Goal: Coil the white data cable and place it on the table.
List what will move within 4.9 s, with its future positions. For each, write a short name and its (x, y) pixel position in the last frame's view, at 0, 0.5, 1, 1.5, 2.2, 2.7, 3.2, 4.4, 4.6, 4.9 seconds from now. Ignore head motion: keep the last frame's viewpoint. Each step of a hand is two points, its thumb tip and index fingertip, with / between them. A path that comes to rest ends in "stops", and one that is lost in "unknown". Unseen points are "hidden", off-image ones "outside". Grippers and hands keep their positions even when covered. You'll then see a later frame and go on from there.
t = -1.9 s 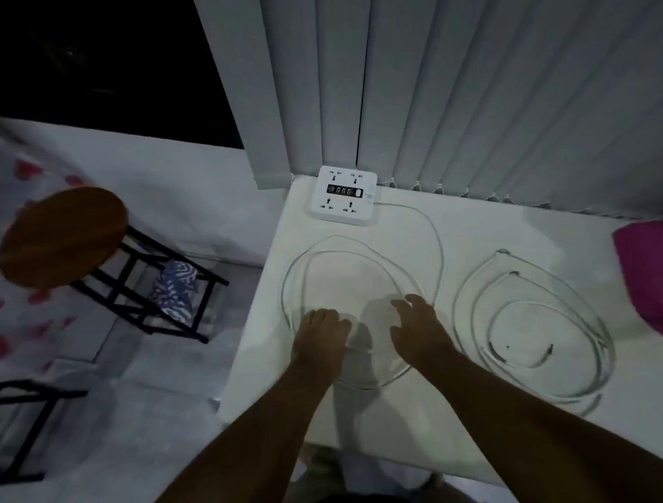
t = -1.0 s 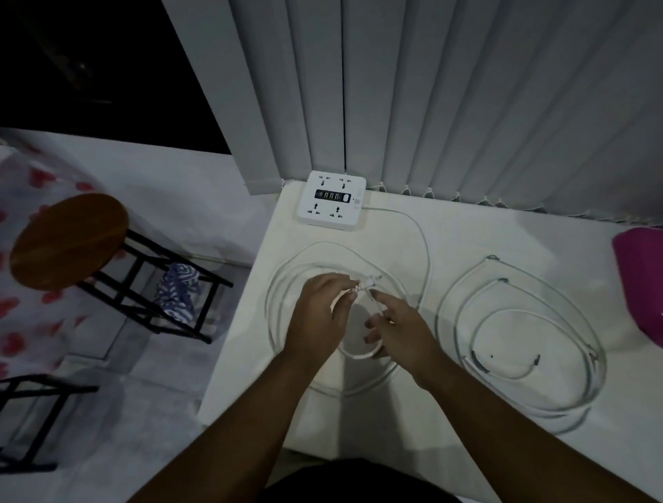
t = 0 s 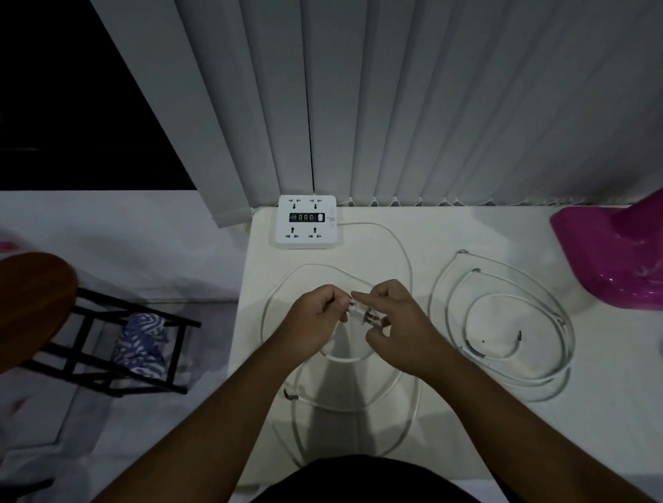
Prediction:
white power strip cable: (350, 330) (347, 331) (347, 316) (344, 316) (341, 320) (340, 319) (346, 307) (335, 327) (329, 332) (328, 338)
left hand: (343, 297)/(349, 310) (343, 291)/(351, 307) (333, 277)/(350, 298) (330, 285)/(349, 291) (325, 290)/(339, 283) (321, 289)/(343, 295) (309, 333)/(333, 318) (311, 308)/(333, 308) (306, 310)/(311, 302) (318, 311)/(316, 311)
right hand: (375, 327)/(353, 291) (346, 319)/(347, 286) (379, 293)/(378, 291) (359, 298)/(355, 290) (359, 295)/(349, 304) (353, 303)/(347, 314) (361, 303)/(360, 300) (357, 304)/(343, 320) (347, 313)/(346, 301) (329, 317)/(323, 289)

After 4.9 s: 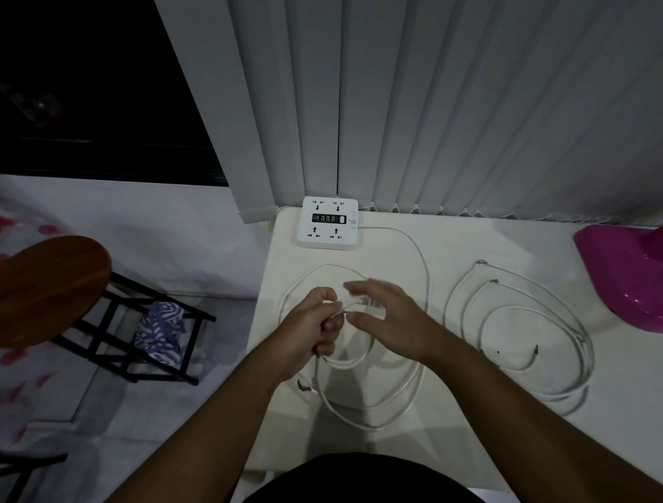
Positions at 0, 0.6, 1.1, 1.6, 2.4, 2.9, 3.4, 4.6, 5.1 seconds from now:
white power strip cable: (345, 332) (351, 323) (347, 320) (343, 323) (354, 311) (346, 308) (343, 324) (344, 328) (347, 332)
left hand: (338, 305)/(335, 304) (331, 306)/(348, 309) (335, 288)/(339, 283) (328, 295)/(342, 305) (330, 333)/(360, 352) (318, 308)/(356, 312) (323, 301)/(336, 303) (334, 331)/(340, 320) (327, 309)/(340, 322)
right hand: (348, 311)/(344, 284) (371, 300)/(363, 309) (361, 306)/(353, 304) (358, 308)/(354, 300) (373, 296)/(367, 299) (358, 316)/(356, 320) (353, 303)/(347, 300) (355, 310)/(357, 317) (355, 313)/(358, 318)

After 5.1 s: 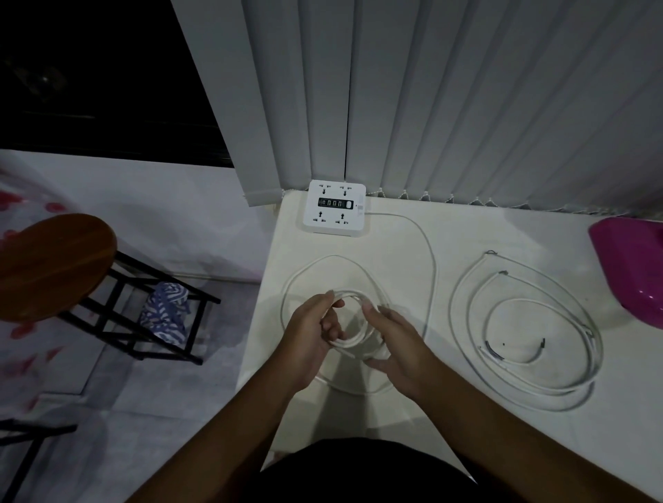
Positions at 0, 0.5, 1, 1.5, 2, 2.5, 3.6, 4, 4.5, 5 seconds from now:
white power strip cable: (350, 318) (348, 330) (365, 322) (377, 296) (362, 310) (359, 308) (364, 276) (353, 290) (357, 300) (354, 291)
left hand: (331, 295)/(344, 308) (342, 294)/(349, 315) (364, 288)/(353, 262) (367, 284)/(366, 300) (354, 284)/(361, 296) (341, 280)/(349, 294) (346, 277)/(367, 284) (330, 271)/(342, 277) (341, 270)/(348, 280) (338, 280)/(351, 282)
right hand: (359, 300)/(362, 305) (358, 320)/(375, 280) (375, 306)/(359, 288) (389, 287)/(378, 263) (372, 276)/(362, 276) (379, 286)/(366, 277) (381, 274)/(372, 271) (350, 298)/(352, 293) (369, 274)/(357, 288) (374, 280)/(361, 286)

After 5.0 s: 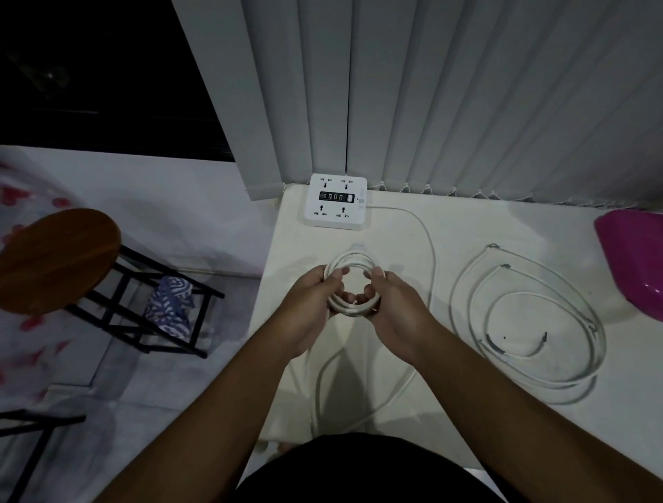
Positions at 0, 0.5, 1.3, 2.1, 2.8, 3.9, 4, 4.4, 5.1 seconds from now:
white power strip cable: (353, 283) (352, 299) (345, 298) (337, 280) (367, 301) (370, 303) (369, 299) (368, 288) (377, 266)
left hand: (337, 272)/(350, 274) (340, 276)/(343, 261) (328, 286)/(334, 287) (338, 302)/(344, 319) (352, 296)/(357, 290) (362, 299)/(368, 287) (367, 295)/(365, 279) (357, 290)/(358, 285) (369, 279)/(366, 284)
right hand: (374, 272)/(360, 278) (354, 288)/(352, 268) (353, 292)/(352, 283) (350, 274)/(349, 284) (372, 294)/(372, 275) (380, 286)/(375, 289) (384, 284)/(380, 287) (382, 289)/(379, 289) (386, 269)/(384, 262)

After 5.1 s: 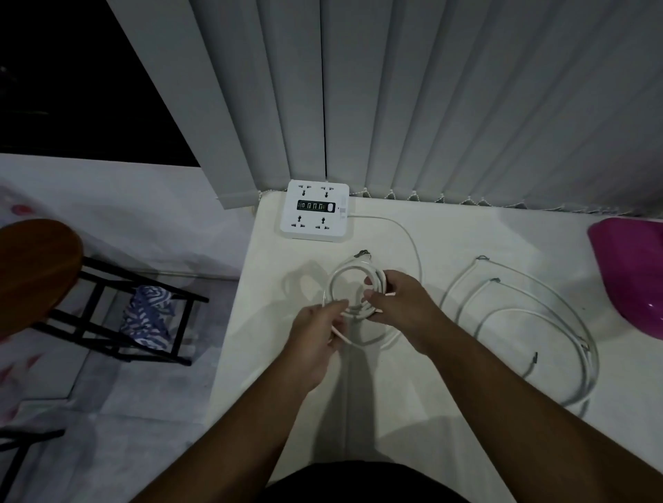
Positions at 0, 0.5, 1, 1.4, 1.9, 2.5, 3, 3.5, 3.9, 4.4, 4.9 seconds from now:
white power strip cable: (355, 289) (352, 285) (346, 295) (356, 302) (380, 289) (381, 284) (381, 275) (382, 265) (385, 258) (380, 258) (386, 238)
left hand: (347, 304)/(344, 310) (348, 292)/(367, 291) (339, 295)/(334, 299) (342, 298)/(342, 291) (384, 279)/(390, 278) (369, 270)/(376, 270) (385, 253)/(394, 252) (371, 263)/(379, 249) (374, 241)/(380, 229) (375, 271)/(368, 250) (362, 242)/(375, 215)
right hand: (366, 293)/(364, 285) (359, 290)/(356, 291) (356, 305)/(394, 304) (371, 292)/(385, 285) (392, 288)/(383, 285) (389, 281)/(382, 259) (390, 276)/(386, 256) (385, 258)/(402, 248) (401, 254)/(398, 233) (401, 256)/(401, 240) (395, 265)/(392, 246)

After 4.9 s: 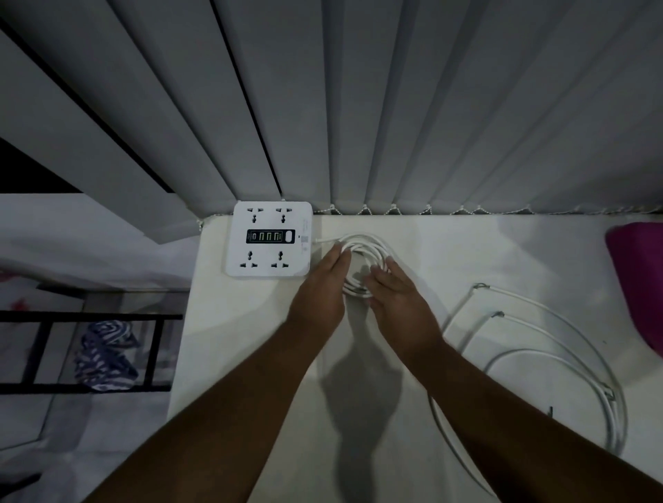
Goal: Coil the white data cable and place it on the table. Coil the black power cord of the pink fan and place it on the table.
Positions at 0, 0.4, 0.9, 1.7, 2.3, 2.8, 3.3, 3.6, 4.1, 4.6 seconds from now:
left hand: (332, 280)/(346, 244) (354, 297)/(344, 258) (354, 291)/(348, 252) (483, 401)/(443, 347) outside/(589, 450) outside outside outside outside outside
right hand: (375, 305)/(370, 281) (360, 284)/(362, 262) (383, 289)/(385, 253) (504, 386)/(506, 336) outside outside outside outside outside outside

